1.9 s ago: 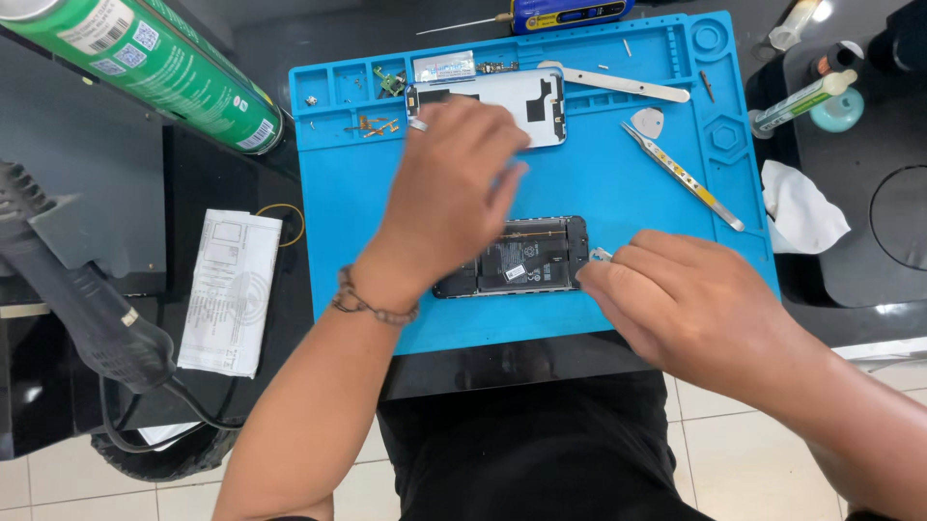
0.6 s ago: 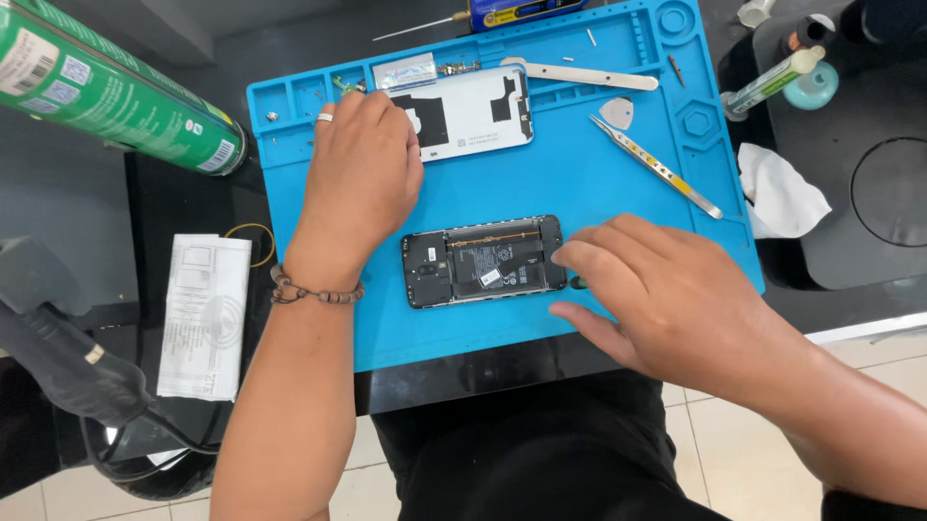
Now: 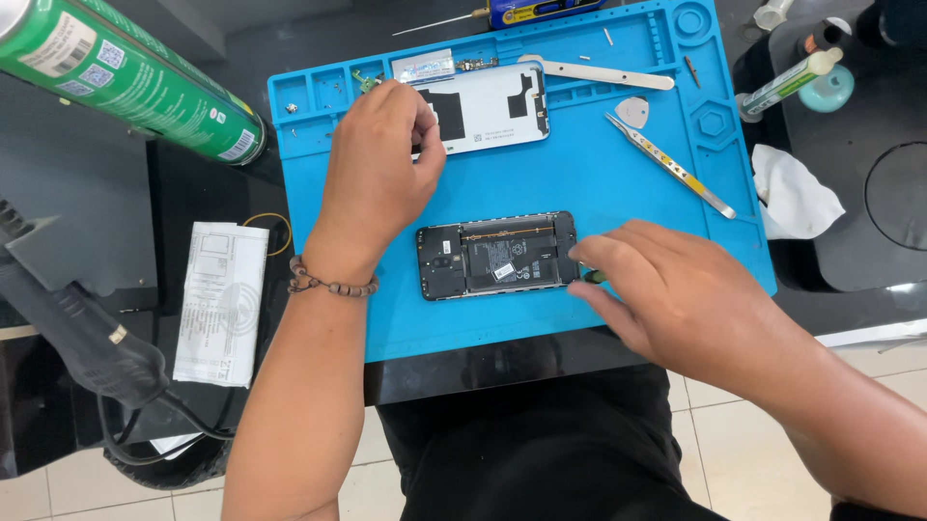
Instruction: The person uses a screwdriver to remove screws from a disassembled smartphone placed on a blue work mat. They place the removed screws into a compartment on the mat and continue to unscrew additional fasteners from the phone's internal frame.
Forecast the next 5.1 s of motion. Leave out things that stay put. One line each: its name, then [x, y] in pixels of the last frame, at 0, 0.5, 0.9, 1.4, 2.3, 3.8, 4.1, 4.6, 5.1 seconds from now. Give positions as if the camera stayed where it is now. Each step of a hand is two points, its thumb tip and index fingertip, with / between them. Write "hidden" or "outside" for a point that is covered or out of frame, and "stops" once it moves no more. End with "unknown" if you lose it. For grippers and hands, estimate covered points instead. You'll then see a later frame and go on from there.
green precision screwdriver: [595, 276] [653, 161] [639, 167] [638, 180] [629, 200] [586, 204] [589, 204] hidden hidden
left hand: [427, 130]/[424, 137] [512, 162]/[499, 135] [516, 168]/[506, 141] [522, 173]/[509, 148] [533, 181]/[517, 159] [568, 235]/[575, 187] [437, 134]/[445, 126] [429, 137]/[432, 147] [457, 131]/[459, 143]
right hand: [580, 300]/[580, 255] [621, 168]/[677, 153] [608, 177]/[662, 156] [605, 193]/[656, 194] [609, 212]/[639, 222] [562, 223]/[594, 191] [565, 219]/[589, 186] [565, 206]/[583, 184] [577, 208]/[569, 178]

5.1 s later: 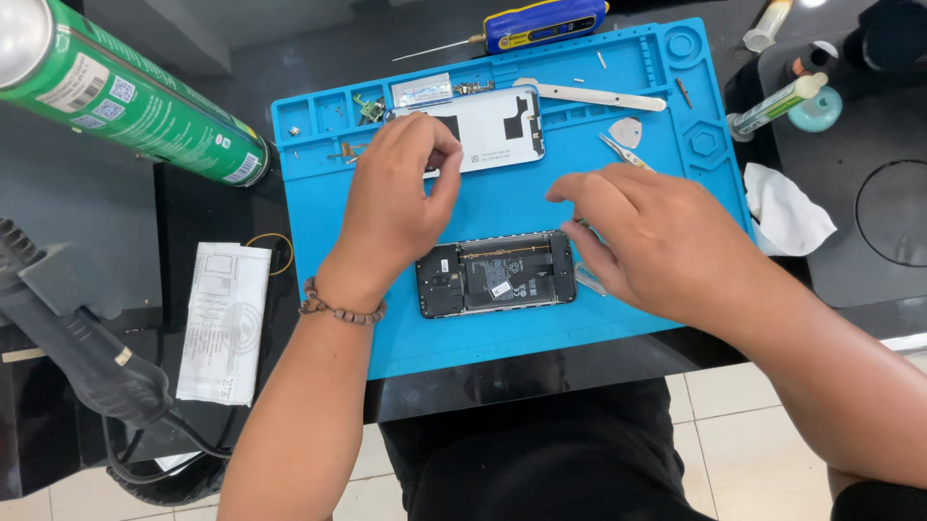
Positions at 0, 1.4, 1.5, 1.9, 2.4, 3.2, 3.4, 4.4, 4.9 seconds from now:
green precision screwdriver: hidden [647, 196] [636, 196] [604, 220] [599, 276] hidden hidden hidden [570, 300]
left hand: [454, 154]/[457, 165] [526, 201]/[520, 162] [524, 202]/[521, 166] [533, 214]/[524, 177] [541, 290]/[589, 281] [538, 294]/[579, 288] [487, 188]/[511, 165] [444, 150]/[438, 168] [429, 154]/[434, 156]
right hand: [572, 228]/[563, 200] [607, 210]/[664, 181] [599, 210]/[654, 185] [586, 231]/[610, 227] [589, 305]/[587, 282] [568, 311]/[574, 292] [567, 323]/[557, 276] [555, 304]/[560, 289] [559, 322]/[550, 276]

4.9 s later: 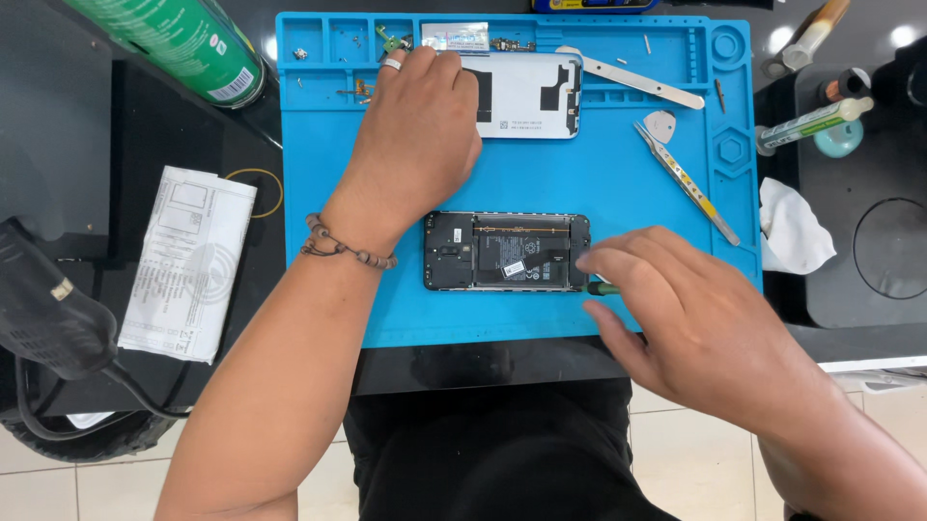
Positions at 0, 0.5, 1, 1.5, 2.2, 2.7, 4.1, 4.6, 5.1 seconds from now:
green precision screwdriver: [603, 288] [600, 287] [618, 286] [610, 282] [616, 285] [669, 249] [647, 227] [625, 236] hidden
left hand: [453, 110]/[457, 113] [458, 104]/[460, 107] [547, 171]/[557, 164] [557, 191]/[574, 182] [561, 197]/[578, 191] [597, 212]/[596, 184] [581, 250]/[613, 226] [573, 219]/[591, 199] [477, 117]/[474, 127]
right hand: [585, 311]/[585, 260] [571, 311]/[585, 246] [579, 296]/[607, 270] [593, 304]/[596, 260] [583, 290]/[611, 266] [631, 263]/[662, 227] [625, 247]/[640, 227] [591, 264]/[629, 222] [615, 240]/[627, 224]

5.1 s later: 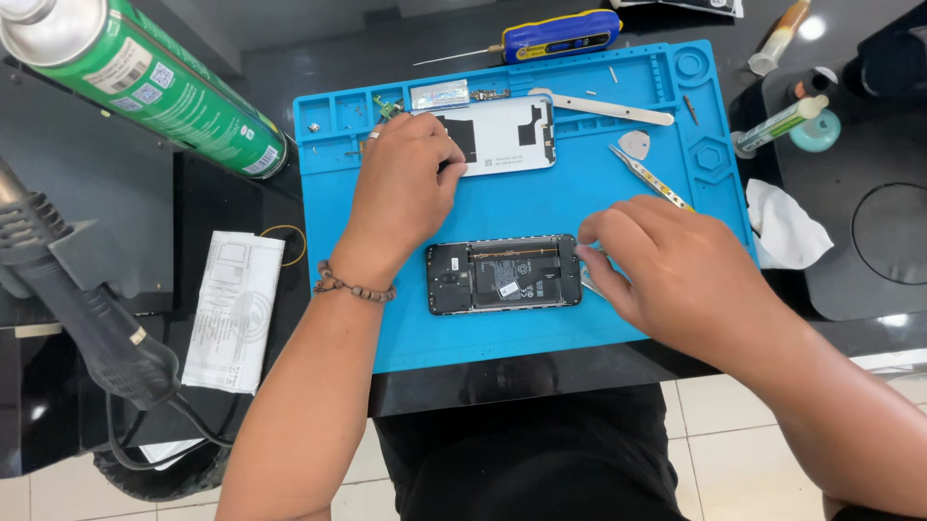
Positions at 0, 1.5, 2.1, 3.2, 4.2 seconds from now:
green precision screwdriver: hidden hidden [593, 255] [644, 213] [618, 258]
left hand: [462, 161]/[462, 170] [451, 157]/[456, 170] [449, 160]/[444, 162] [539, 206]/[524, 175] [569, 286]/[598, 254]
right hand: [589, 256]/[596, 241] [572, 256]/[590, 240] [579, 266]/[580, 229] [613, 221]/[660, 203] [603, 279]/[610, 263]

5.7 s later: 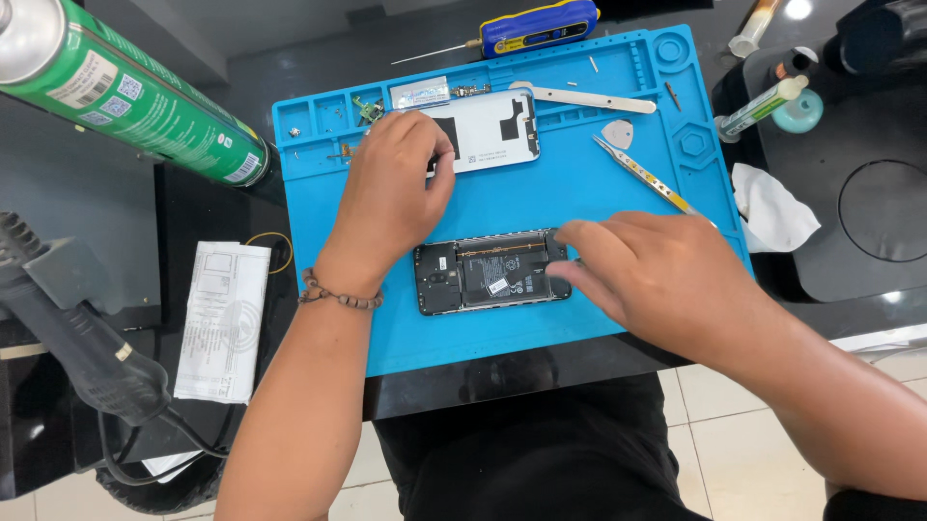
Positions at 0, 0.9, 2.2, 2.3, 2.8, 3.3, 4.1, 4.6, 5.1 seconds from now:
green precision screwdriver: hidden [582, 262] [649, 216] [647, 218] [639, 219] [608, 243] [583, 242] [565, 248] [564, 247]
left hand: [445, 154]/[441, 165] [535, 226]/[544, 189] [551, 232]/[546, 196] [546, 230]/[541, 191] [543, 225]/[537, 189] [558, 249]/[557, 217] [539, 256]/[564, 243] [527, 240]/[552, 217] [435, 145]/[438, 111]
right hand: [559, 272]/[573, 241] [557, 283]/[570, 230] [610, 222]/[655, 198] [606, 230]/[658, 198] [598, 228]/[649, 207] [588, 264]/[607, 240] [574, 266]/[578, 250] [546, 284]/[556, 232] [551, 259]/[558, 224]

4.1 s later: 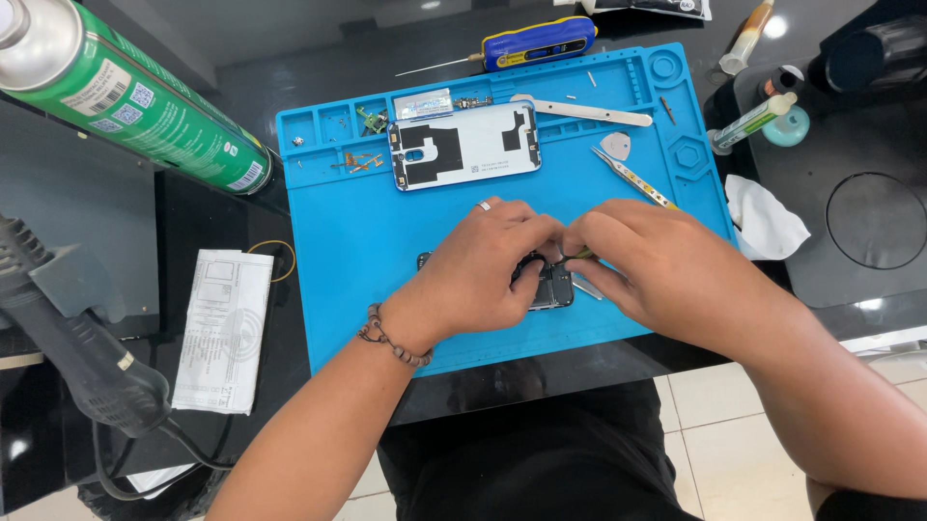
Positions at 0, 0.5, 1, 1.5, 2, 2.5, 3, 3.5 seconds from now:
green precision screwdriver: [584, 252] [566, 258] stops
left hand: [541, 265]/[565, 253] [529, 250]/[553, 228] [439, 158]/[442, 126] [443, 163]/[441, 133] [449, 169]/[441, 134] [449, 171]/[439, 130] [452, 174]/[438, 132] [455, 180]/[439, 136]
right hand: [575, 275]/[579, 260] [549, 293]/[558, 243] [553, 268]/[560, 235] [554, 273]/[545, 220] [542, 267]/[552, 227] [547, 261]/[556, 233] [566, 269]/[547, 240] [545, 279]/[555, 230]

